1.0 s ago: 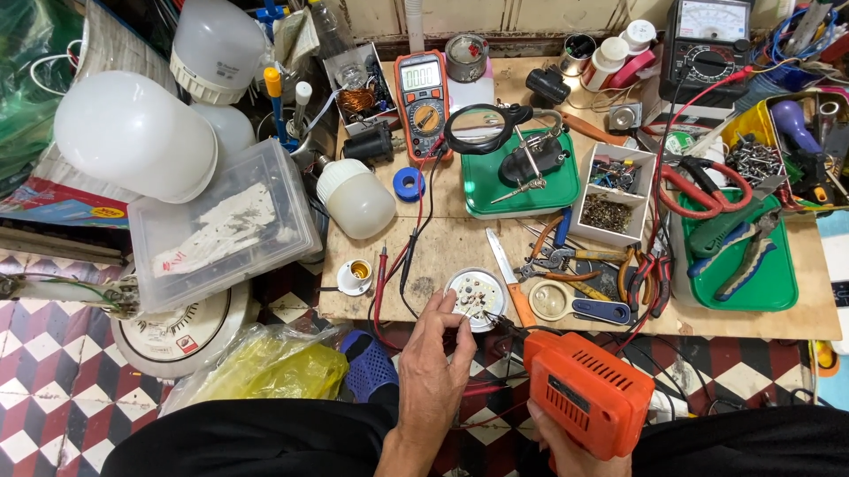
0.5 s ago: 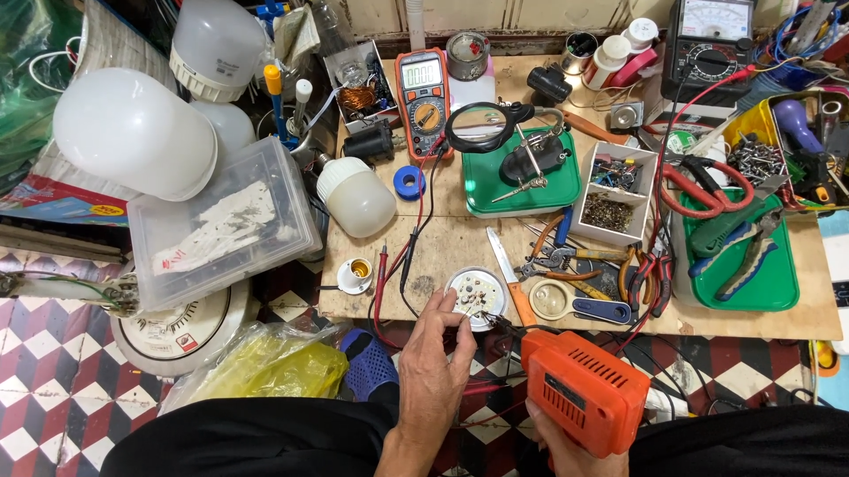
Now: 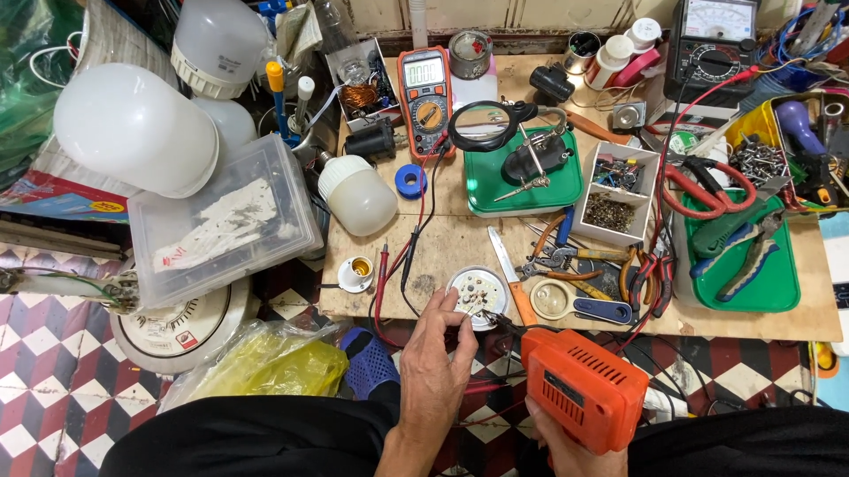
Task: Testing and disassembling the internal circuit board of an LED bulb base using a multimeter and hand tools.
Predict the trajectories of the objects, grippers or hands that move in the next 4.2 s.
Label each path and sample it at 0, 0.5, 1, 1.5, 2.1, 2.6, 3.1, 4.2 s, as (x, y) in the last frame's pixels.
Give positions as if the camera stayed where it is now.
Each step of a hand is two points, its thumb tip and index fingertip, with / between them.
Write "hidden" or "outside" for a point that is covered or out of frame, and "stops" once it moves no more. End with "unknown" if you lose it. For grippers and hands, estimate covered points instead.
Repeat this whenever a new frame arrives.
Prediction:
right hand: (534, 408)/(560, 366) (536, 409)/(562, 364) (537, 410)/(566, 369) (537, 412)/(564, 362) (539, 413)/(557, 386) (536, 412)/(566, 363) (536, 412)/(563, 364) (539, 413)/(564, 385)

